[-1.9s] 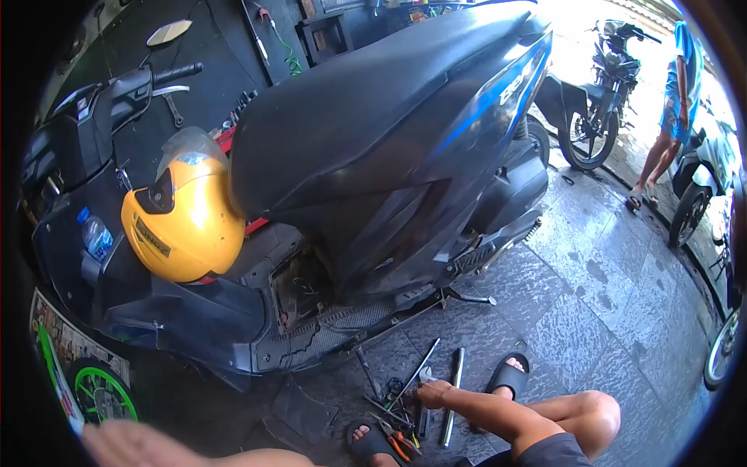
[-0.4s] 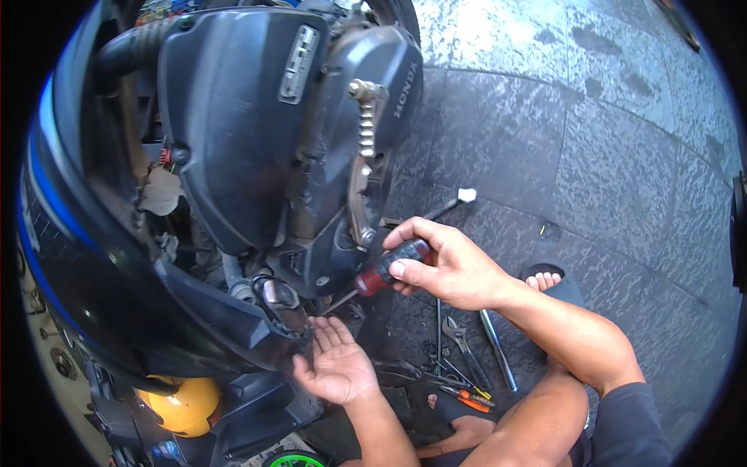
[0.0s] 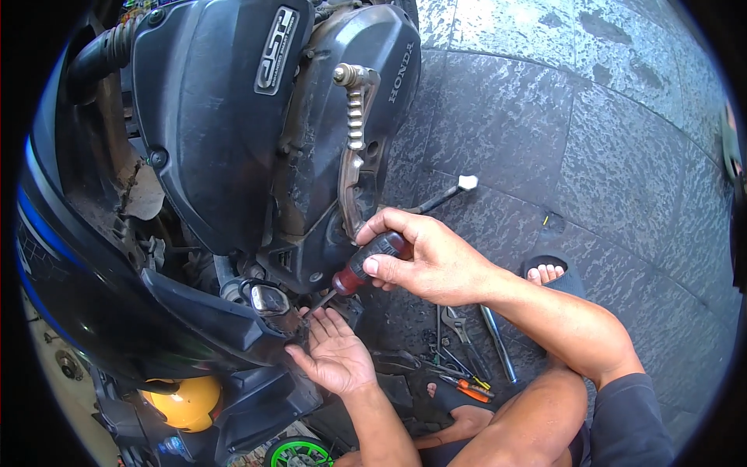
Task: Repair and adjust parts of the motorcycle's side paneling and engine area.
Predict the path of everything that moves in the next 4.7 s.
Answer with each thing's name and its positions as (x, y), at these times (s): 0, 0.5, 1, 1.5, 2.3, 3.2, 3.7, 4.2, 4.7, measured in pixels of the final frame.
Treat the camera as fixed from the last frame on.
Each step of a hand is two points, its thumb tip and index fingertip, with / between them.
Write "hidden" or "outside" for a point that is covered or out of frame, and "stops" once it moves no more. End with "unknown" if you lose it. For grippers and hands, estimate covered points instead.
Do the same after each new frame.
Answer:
red and black screwdriver: (357, 271) (348, 279) (339, 282) (322, 288) (347, 271) (361, 248) (368, 240) (390, 217) hidden
left hand: (284, 346)/(305, 313) (286, 347)/(305, 313) (287, 346)/(306, 313) (290, 344)/(306, 313) (311, 335)/(319, 313) (328, 309)/(328, 289) (330, 304)/(330, 285) (347, 278)/(343, 261) (340, 274)/(339, 251)
right hand: (366, 264)/(364, 244) (363, 269)/(359, 246) (353, 269)/(352, 245) (314, 297)/(314, 265) (349, 252)/(365, 215) (356, 213)/(367, 210) (362, 209)/(374, 213) (391, 187)/(391, 196) (367, 213)/(375, 207)

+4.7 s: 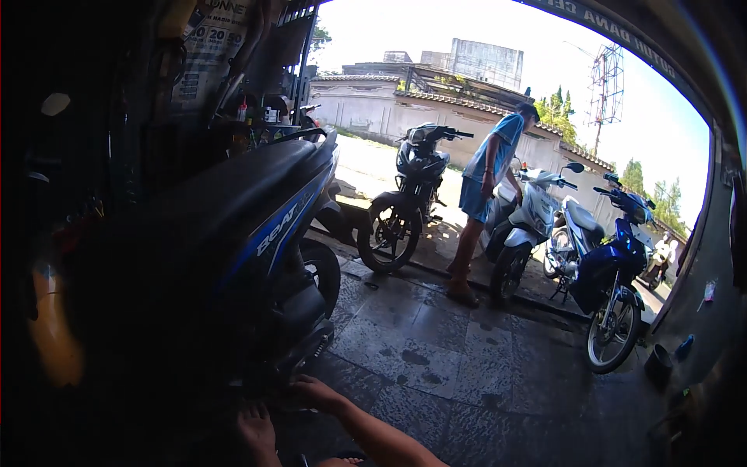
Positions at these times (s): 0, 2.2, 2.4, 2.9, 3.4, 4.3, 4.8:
left hand: (236, 409)/(240, 398) (252, 420)/(255, 417) (216, 421)/(224, 413) (206, 417)/(213, 409) (196, 410)/(209, 407) (199, 424)/(203, 412) (199, 420)/(203, 408)
right hand: (290, 380)/(285, 384) (276, 404)/(283, 412) (245, 398)/(256, 397) (230, 398)/(243, 391) (224, 398)/(237, 390) (208, 400)/(218, 392) (219, 398)/(226, 395)

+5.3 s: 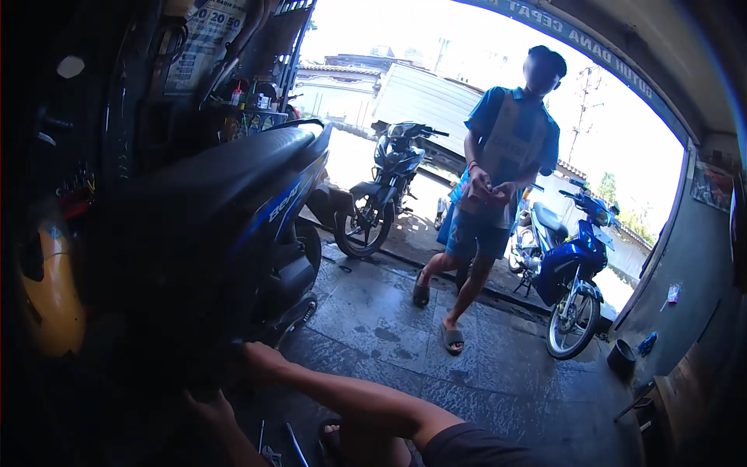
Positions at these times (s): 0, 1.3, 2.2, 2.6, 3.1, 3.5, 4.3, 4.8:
silver metal spring with hooked ends: hidden (384, 326) (335, 375) (318, 374) hidden hidden hidden hidden
left hand: (199, 386)/(184, 385) (288, 372)/(306, 373) (339, 390)/(332, 384) (325, 388)/(317, 385) (327, 385)/(316, 385) (330, 388)/(318, 393) (298, 373)/(311, 385) (286, 376)/(297, 385)
right hand: (234, 365)/(238, 363) (395, 310)/(383, 309) (349, 367)/(344, 369) (331, 362)/(322, 367) (325, 365)/(320, 371) (322, 360)/(319, 377) (299, 357)/(300, 366) (289, 365)/(290, 370)

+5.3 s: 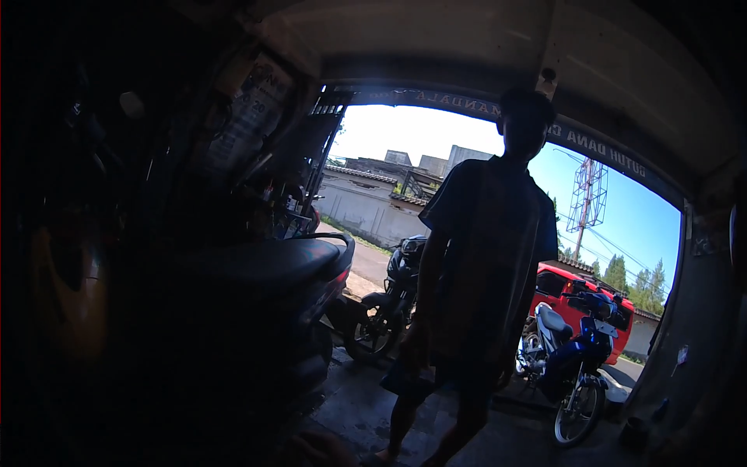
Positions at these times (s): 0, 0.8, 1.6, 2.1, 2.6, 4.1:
silver metal spring with hooked ends: hidden (269, 441) (254, 446) (256, 447) (256, 450) outside
left hand: (290, 449)/(300, 456) (258, 439)/(270, 435) (245, 443)/(249, 436) (247, 441)/(253, 436) (243, 441)/(248, 438) outside
right hand: (292, 439)/(291, 447) (305, 444)/(302, 449) (300, 372)/(297, 359) (299, 394)/(296, 387) (297, 379)/(294, 369) outside

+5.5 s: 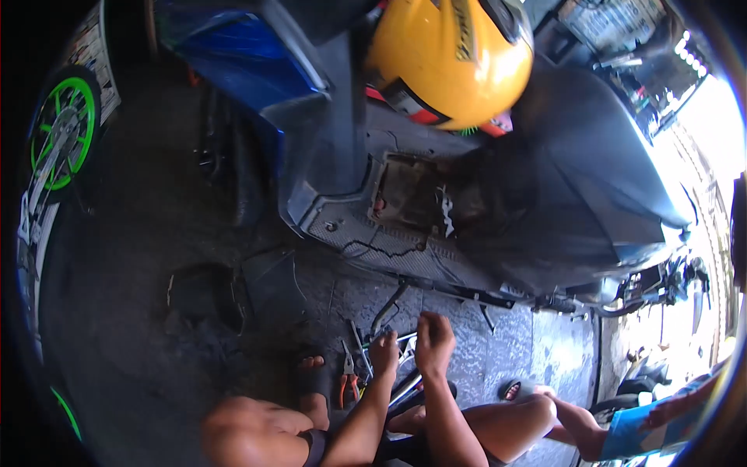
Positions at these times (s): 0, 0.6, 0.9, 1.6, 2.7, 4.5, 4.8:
silver metal spring with hooked ends: hidden (390, 322) (379, 310) (386, 301) (376, 286) (386, 311) (420, 314)
long black side skirt panel: (426, 284) (426, 284) (426, 284) (416, 285) (421, 272) (412, 278) (412, 278)
left hand: (393, 331)/(396, 343) (399, 320)/(397, 329) (388, 310)/(388, 317) (393, 295)/(389, 290) (381, 278)/(380, 273) (377, 301)/(384, 310) (378, 287)/(378, 298)
right hand: (420, 319)/(421, 314) (424, 323)/(420, 322) (428, 283)/(425, 286) (410, 299)/(405, 290) (423, 281)/(415, 276) (389, 317)/(387, 306) (424, 312)/(421, 305)

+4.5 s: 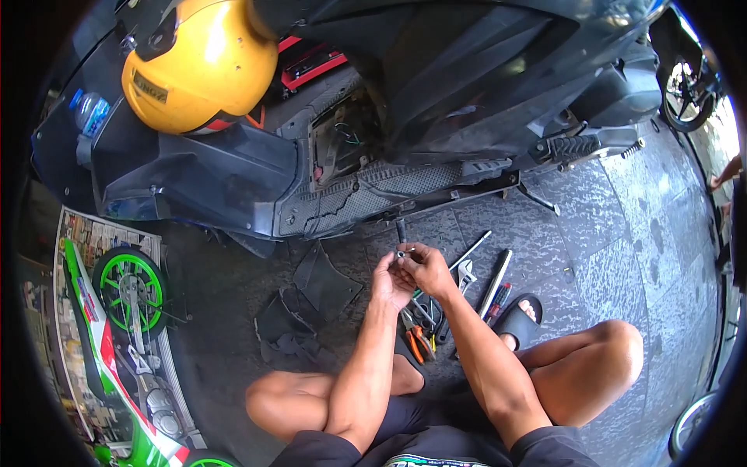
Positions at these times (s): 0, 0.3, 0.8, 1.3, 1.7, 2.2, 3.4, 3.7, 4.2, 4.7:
silver metal spring with hooked ends: (402, 256) (432, 242) (444, 209) (442, 204) (442, 202) (445, 200) (437, 228) (428, 234) (410, 237) (401, 238)
long black side skirt panel: (420, 208) (420, 208) (415, 207) (407, 200) (406, 200) (400, 206) stops
left hand: (389, 251)/(402, 254) (382, 238)/(393, 245) (366, 218)/(374, 221) (358, 220)/(368, 222) (372, 230)/(372, 223) (433, 263)/(425, 255) (442, 252)/(430, 240) (427, 248)/(422, 246) (391, 232)/(398, 226) (391, 227)/(398, 219)
right hand: (402, 261)/(399, 250) (434, 238)/(430, 232) (416, 206)/(423, 205) (409, 199)/(416, 206) (420, 204)/(416, 207) (428, 212)/(423, 212) (448, 189)/(432, 208) (448, 186)/(431, 205) (439, 188)/(435, 205) (438, 190)/(433, 208)

